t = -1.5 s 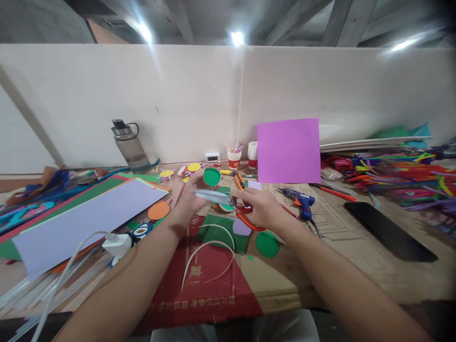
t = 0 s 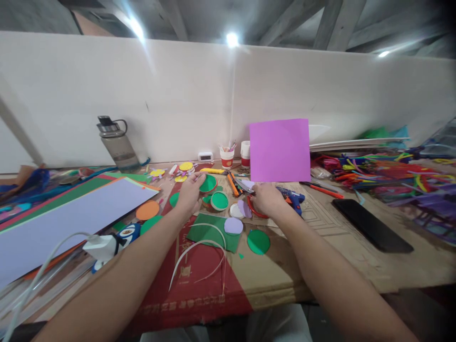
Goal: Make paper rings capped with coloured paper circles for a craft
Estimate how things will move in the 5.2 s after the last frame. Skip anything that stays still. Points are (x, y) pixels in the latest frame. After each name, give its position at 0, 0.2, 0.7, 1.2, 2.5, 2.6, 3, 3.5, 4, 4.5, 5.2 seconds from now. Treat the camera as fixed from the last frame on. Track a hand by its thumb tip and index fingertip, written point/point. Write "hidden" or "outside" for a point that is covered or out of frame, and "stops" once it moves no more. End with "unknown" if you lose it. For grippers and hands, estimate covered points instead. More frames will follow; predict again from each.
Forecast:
scissors with red and yellow handles: (250, 191) (269, 197) stops
red paper ring with green cap: (207, 183) (210, 184) (226, 188) (228, 184) (234, 181) (233, 181) (231, 186) (233, 187) (231, 188) (228, 190) (229, 192)
white-rimmed paper ring with green cap: (219, 200) (219, 200) (219, 200) (219, 200) (218, 193) (219, 193) (222, 189) stops
left hand: (209, 174)/(206, 175) (212, 173)/(210, 176) (228, 180)/(225, 180) (228, 181)/(223, 182) (212, 186)/(211, 187) (213, 186)/(213, 186) (227, 181)/(226, 183) (224, 177)/(231, 178) (223, 179)/(228, 179) (225, 182)/(230, 180) (228, 188)/(235, 174)
right hand: (253, 197)/(253, 193) (240, 190)/(238, 178) (224, 198)/(224, 180) (227, 195)/(230, 175) (229, 193)/(231, 172) (228, 195)/(229, 171) (224, 200)/(228, 175) (225, 202)/(227, 176) (226, 203)/(224, 177) (228, 199)/(222, 178) (231, 198)/(220, 184)

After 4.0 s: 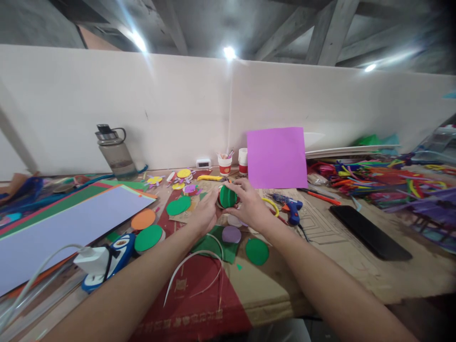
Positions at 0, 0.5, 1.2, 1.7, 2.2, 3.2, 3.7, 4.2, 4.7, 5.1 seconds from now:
red paper ring with green cap: (229, 196) (227, 198) (227, 200) (224, 195) (224, 193) (225, 190) (227, 192) (232, 188) (220, 228) (220, 228)
white-rimmed paper ring with green cap: (222, 198) (220, 198) (220, 198) (220, 193) (221, 197) (222, 194) (220, 194) (210, 192) (203, 192) (208, 192)
left hand: (222, 187)/(227, 186) (223, 190)/(228, 188) (226, 196)/(234, 182) (220, 193)/(226, 177) (216, 193)/(226, 174) (218, 187)/(230, 179) (218, 192)/(225, 177) (205, 185)/(211, 182) (198, 182)/(208, 182) (204, 183)/(212, 182)
right hand: (225, 211)/(222, 185) (226, 207)/(220, 186) (229, 206)/(218, 192) (225, 208)/(224, 179) (224, 206)/(226, 181) (226, 203)/(229, 178) (227, 205)/(229, 182) (231, 198)/(233, 183) (227, 239)/(218, 209) (242, 230)/(237, 214)

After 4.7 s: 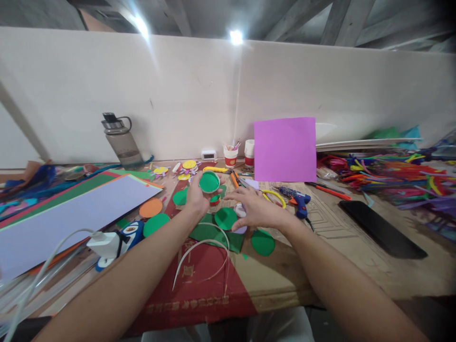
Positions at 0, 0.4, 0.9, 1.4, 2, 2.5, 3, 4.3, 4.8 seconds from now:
red paper ring with green cap: (225, 219) (225, 219) (225, 219) (225, 219) (225, 219) (225, 219) (226, 218) (238, 184) (238, 183)
white-rimmed paper ring with green cap: (209, 182) (214, 183) (223, 185) (232, 189) (235, 189) (222, 183) (213, 177) (232, 184) (232, 183)
lilac paper circle: (248, 208) (248, 206) (243, 185) (236, 187) (235, 188) (222, 182) (213, 178) hidden hidden
left hand: (203, 172)/(213, 173) (210, 173)/(218, 173) (219, 175)/(224, 176) (227, 179)/(235, 180) (241, 188)/(242, 183) (228, 183)/(224, 174) (219, 177)/(214, 170) (231, 180)/(237, 175) (230, 181)/(239, 177)
right hand: (233, 229)/(224, 200) (247, 221)/(242, 206) (246, 187)/(244, 177) (240, 186)/(244, 183) (240, 186)/(247, 179) (239, 187)/(241, 181) (224, 231)/(219, 210) (232, 193)/(236, 174) (233, 191)/(240, 175)

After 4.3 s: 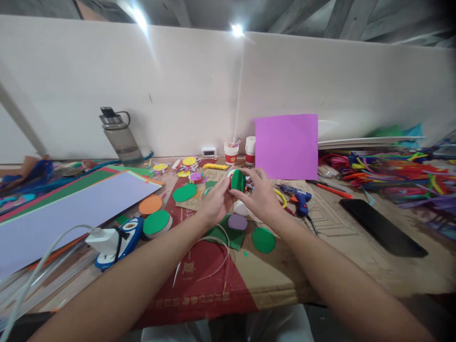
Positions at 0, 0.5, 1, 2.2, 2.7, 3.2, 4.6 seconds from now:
left hand: (231, 177)/(238, 172) (230, 178)/(239, 174) (232, 177)/(238, 168) (233, 177)/(239, 171) (234, 178)/(238, 182) (231, 177)/(242, 176) (239, 185)/(238, 179)
right hand: (232, 190)/(237, 171) (233, 188)/(241, 172) (235, 185)/(242, 175) (235, 185)/(242, 175) (233, 188)/(242, 172) (234, 192)/(240, 173) (239, 183)/(243, 180)

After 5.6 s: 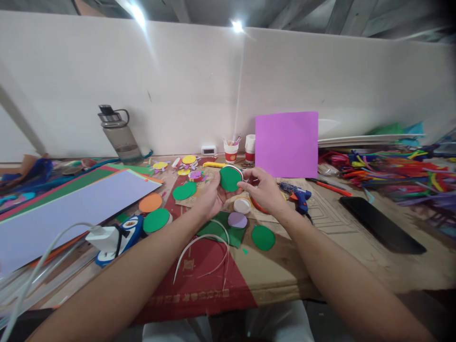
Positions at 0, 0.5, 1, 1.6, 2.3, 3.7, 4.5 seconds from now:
red paper ring with green cap: (231, 179) (233, 180) (233, 180) (235, 173) (243, 174) hidden hidden
white-rimmed paper ring with green cap: (232, 176) (234, 176) (229, 183) (228, 186) (228, 184) stops
left hand: (220, 167)/(232, 172) (225, 170)/(235, 173) (226, 174)/(233, 167) (223, 181)/(227, 176) (231, 192)/(228, 172) (241, 196)/(234, 168) (234, 189)/(234, 172)
right hand: (239, 183)/(240, 178) (240, 182)/(241, 179) (237, 186)/(236, 168) (236, 187)/(238, 173) (243, 174)/(241, 171) (237, 179)/(232, 180) (235, 180)/(232, 181)

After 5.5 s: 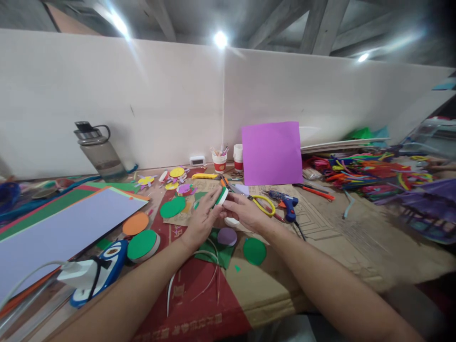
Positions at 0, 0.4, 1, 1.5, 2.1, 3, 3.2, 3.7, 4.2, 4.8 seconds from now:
white-rimmed paper ring with green cap: (222, 197) (221, 195) (210, 197) (212, 199) (217, 203) (219, 203) (213, 201) (211, 200) (216, 203) (218, 201)
lilac paper circle: hidden (226, 200) (232, 198) (226, 197) (222, 200) (220, 203) (213, 201) (212, 200) (217, 203) (218, 200)
left hand: (221, 205)/(224, 189) (217, 200)/(221, 189) (199, 187)/(214, 195) (209, 190)/(216, 192) (215, 197)/(220, 195) (222, 208)/(221, 197) (217, 204)/(214, 195) (214, 204)/(207, 192) (218, 209)/(214, 192) (221, 207)/(220, 195)
right hand: (218, 204)/(215, 200) (228, 205)/(223, 205) (235, 203)/(231, 202) (232, 201)/(228, 197) (227, 201)/(230, 197) (227, 203)/(229, 200) (232, 195)/(233, 193) (235, 201)/(237, 192) (238, 207)/(235, 189) (233, 207)/(229, 185)

